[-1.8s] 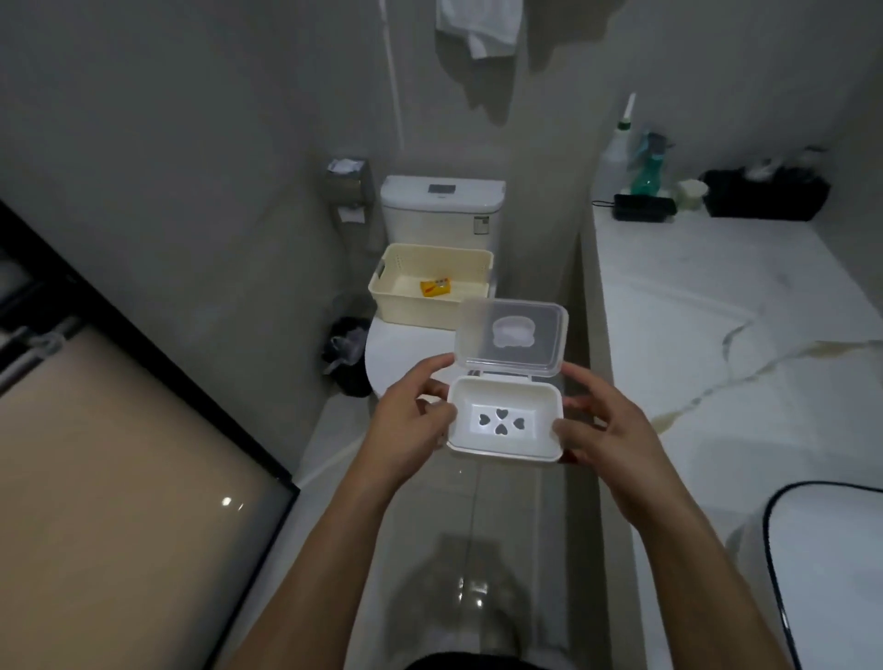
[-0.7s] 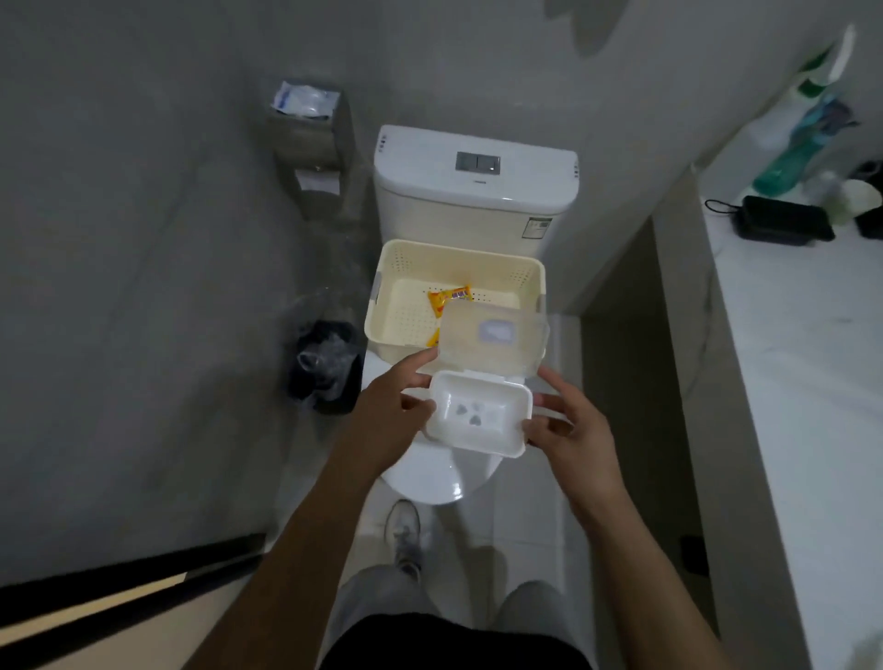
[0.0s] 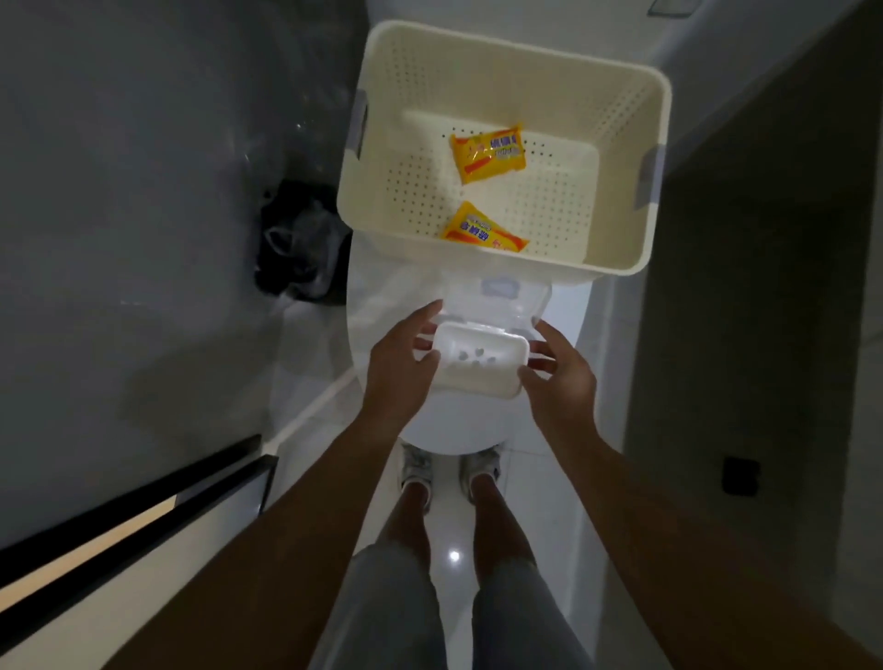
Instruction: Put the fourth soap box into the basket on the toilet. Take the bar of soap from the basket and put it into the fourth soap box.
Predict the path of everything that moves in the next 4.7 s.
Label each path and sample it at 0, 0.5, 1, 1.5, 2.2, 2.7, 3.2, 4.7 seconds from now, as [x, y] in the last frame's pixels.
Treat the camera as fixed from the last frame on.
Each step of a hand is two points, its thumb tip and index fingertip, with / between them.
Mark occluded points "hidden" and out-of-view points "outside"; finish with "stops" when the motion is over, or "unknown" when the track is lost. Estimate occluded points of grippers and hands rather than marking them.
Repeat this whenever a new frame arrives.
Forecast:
white soap box with clear lid and heart-shaped holes: [480, 354] [483, 333] stops
soap bar in yellow wrapper: [483, 231] [483, 231] [483, 231] [483, 231] [485, 240] [507, 190] [499, 217] [481, 342]
left hand: [432, 355]/[439, 304] [439, 330]/[443, 290] [439, 332]/[434, 293] [451, 197]/[460, 172] [471, 238]/[461, 230] [492, 180]/[485, 162] [497, 190]/[493, 160] [448, 338]/[450, 323]
right hand: [511, 355]/[531, 324] [512, 340]/[528, 319] [521, 338]/[529, 323] [596, 211]/[589, 182] [515, 249]/[515, 239] [520, 174]/[544, 181] [504, 221]/[507, 219] [506, 340]/[507, 341]

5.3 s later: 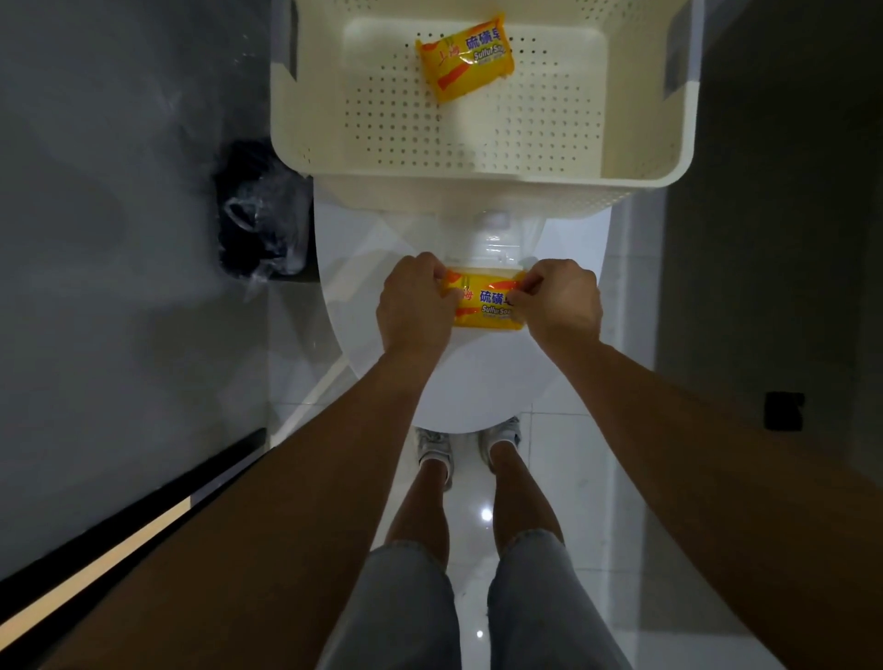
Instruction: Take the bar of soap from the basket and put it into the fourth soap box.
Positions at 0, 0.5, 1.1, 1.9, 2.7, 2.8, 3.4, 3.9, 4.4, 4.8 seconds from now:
white soap box with clear lid and heart-shaped holes: [486, 286] [486, 286] [486, 286] [489, 300] outside hidden hidden hidden hidden hidden
soap bar in yellow wrapper: [486, 300] [486, 296] [484, 297] [489, 300] outside hidden hidden hidden hidden hidden
left hand: [455, 288]/[444, 276] [442, 295]/[448, 275] [433, 256]/[431, 209] [462, 311]/[441, 279] outside unknown
right hand: [518, 293]/[522, 291] [527, 295]/[513, 297] [550, 262]/[547, 224] [518, 319]/[520, 312] outside unknown

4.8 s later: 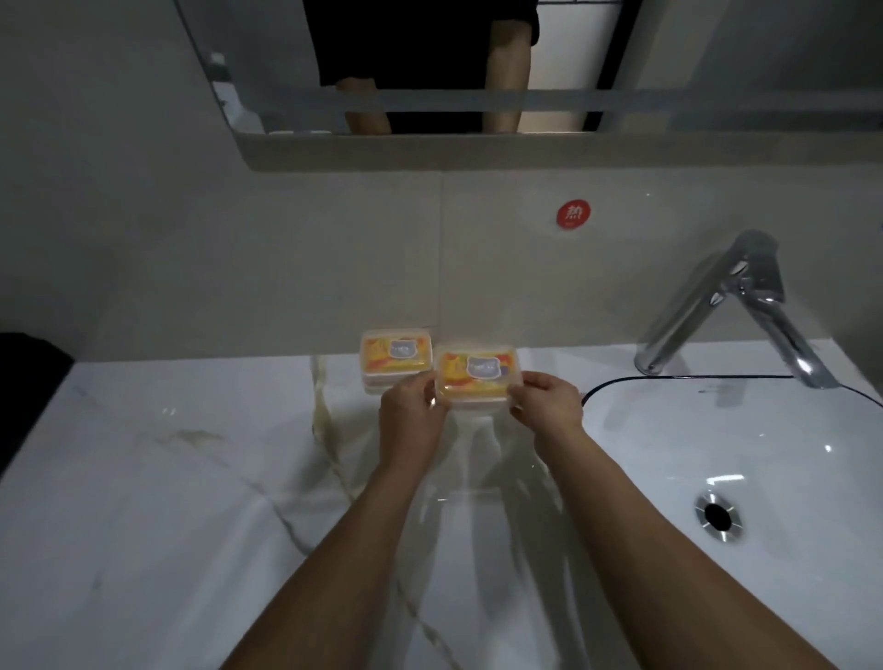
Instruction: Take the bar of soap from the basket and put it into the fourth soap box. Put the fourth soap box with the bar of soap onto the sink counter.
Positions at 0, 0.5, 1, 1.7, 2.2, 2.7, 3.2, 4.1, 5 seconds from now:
white soap box with clear lid and heart-shaped holes: [477, 374] [474, 354] [467, 352] [467, 349] [466, 349] [466, 350] [465, 355] [465, 355] hidden
soap bar in yellow wrapper: [477, 372] [474, 352] [467, 351] [467, 348] [466, 348] [466, 349] [465, 353] [465, 353] hidden
left hand: [449, 401]/[446, 382] [451, 379]/[445, 368] [438, 374]/[432, 355] [374, 373]/[371, 340] [380, 374]/[373, 341] [375, 375]/[375, 341] [392, 368]/[377, 340] [746, 483]/[724, 394] unknown
right hand: [511, 394]/[511, 383] [502, 370]/[501, 359] [493, 365]/[496, 360] [480, 369]/[496, 352] [482, 368]/[495, 354] [479, 367]/[494, 355] [489, 369]/[511, 341] [811, 532]/outside unknown

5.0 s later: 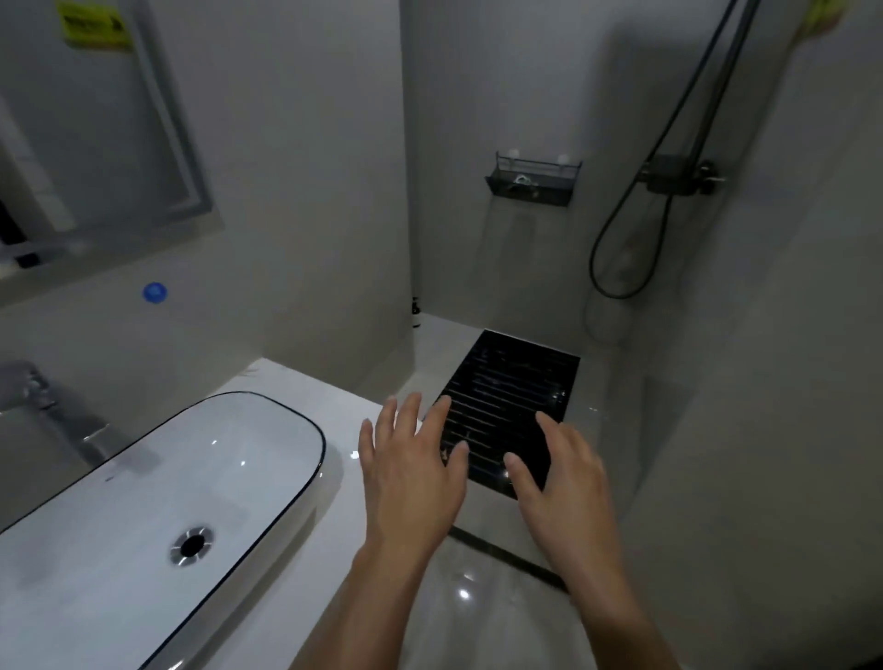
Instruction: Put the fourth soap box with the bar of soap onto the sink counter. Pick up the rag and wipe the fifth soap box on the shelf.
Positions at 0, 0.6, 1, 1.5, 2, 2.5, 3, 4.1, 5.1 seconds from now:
green and white striped rag: [523, 181] [523, 181] [523, 181] [523, 181] [523, 181] [523, 181] [523, 181] [522, 179] [535, 150]
white soap box with clear lid and smiley-face holes: hidden hidden hidden hidden hidden hidden hidden [530, 196] [542, 161]
left hand: [460, 435]/[444, 390] [523, 286]/[514, 260] [529, 260]/[521, 240] [535, 223]/[527, 209] [543, 209]/[537, 198] [527, 176]/[525, 166] [523, 166]/[520, 157] [517, 175]/[518, 177] [532, 157]/[533, 146]
right hand: [511, 451]/[543, 405] [545, 300]/[569, 282] [548, 265]/[569, 254] [546, 226]/[559, 219] [550, 211]/[562, 204] [541, 177]/[553, 174] [541, 170]/[548, 168] [539, 191]/[541, 197] [544, 161]/[550, 159]

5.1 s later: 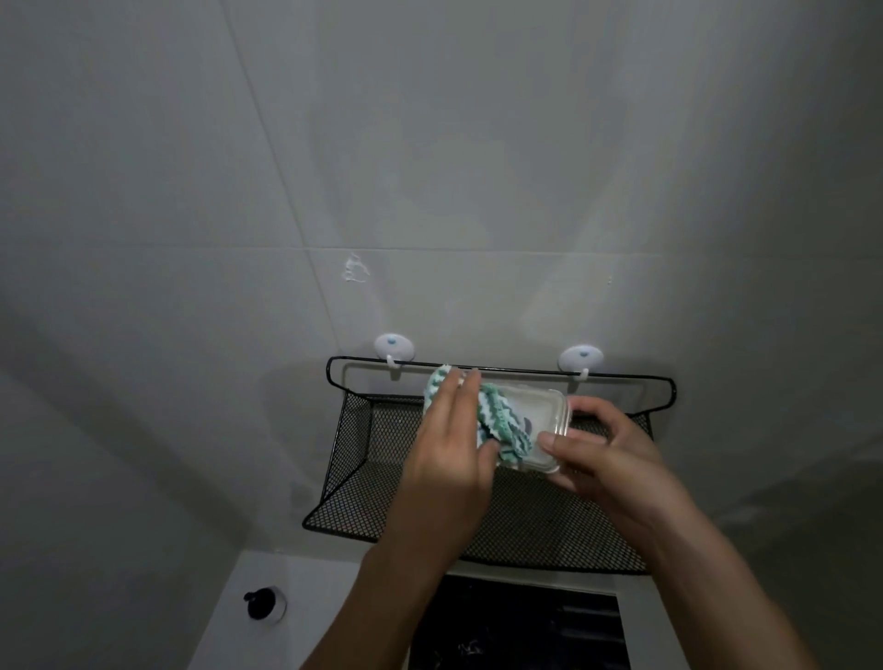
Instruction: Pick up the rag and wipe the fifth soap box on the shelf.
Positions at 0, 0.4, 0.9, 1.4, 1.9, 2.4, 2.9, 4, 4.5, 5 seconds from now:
green and white striped rag: [490, 413] [462, 394] [512, 412] [526, 401] [468, 401] [453, 402] [473, 364] [457, 392] [462, 411] [477, 390]
white soap box with clear lid and smiley-face holes: [521, 427] [501, 430] [522, 433] [522, 437] [536, 408] [513, 379] [524, 399] [537, 389] [518, 377] [529, 376]
left hand: [484, 440]/[469, 380] [444, 374]/[454, 376] [540, 383]/[543, 369] [541, 393]/[564, 358] [489, 374]/[490, 343] [460, 370]/[444, 342] [494, 347]/[488, 303] [486, 367]/[470, 339] [479, 383]/[450, 356] [516, 383]/[460, 342]
right hand: [535, 442]/[549, 406] [532, 454]/[532, 406] [538, 451]/[538, 404] [553, 451]/[551, 401] [583, 421]/[569, 391] [533, 411]/[557, 369] [543, 399]/[533, 377] [581, 378]/[570, 374] [555, 373]/[552, 369] [561, 377]/[545, 378]

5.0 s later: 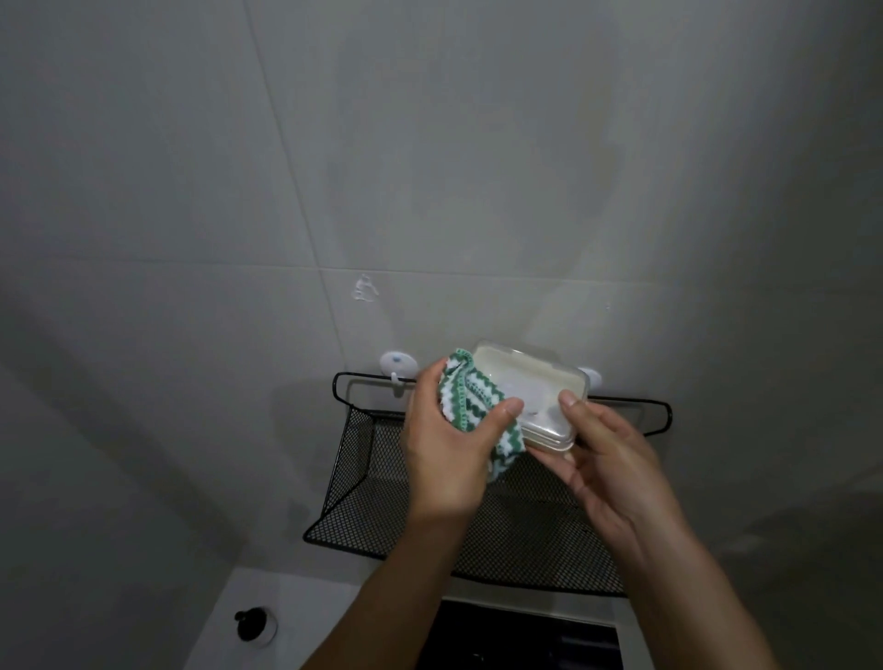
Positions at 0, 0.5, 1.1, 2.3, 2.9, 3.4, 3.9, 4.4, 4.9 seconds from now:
green and white striped rag: [479, 407] [477, 404] [442, 416] [473, 403] [513, 379] [540, 370] [530, 365] [546, 403] [558, 414]
white soap box with clear lid and smiley-face holes: [530, 397] [537, 399] [544, 404] [532, 421] [534, 418] [532, 429] [532, 421] [532, 434] [537, 392]
left hand: [516, 403]/[464, 361] [533, 418]/[473, 358] [466, 414]/[446, 365] [483, 416]/[483, 353] [494, 416]/[506, 360] [510, 410]/[547, 357] [503, 399]/[534, 342] [526, 417]/[559, 404] [545, 428]/[569, 422]
right hand: [560, 397]/[544, 398] [573, 396]/[544, 402] [599, 393]/[593, 377] [550, 402]/[554, 390] [551, 426]/[546, 386] [547, 423]/[537, 378] [550, 416]/[541, 380] [563, 435]/[540, 401] [582, 375]/[547, 385]

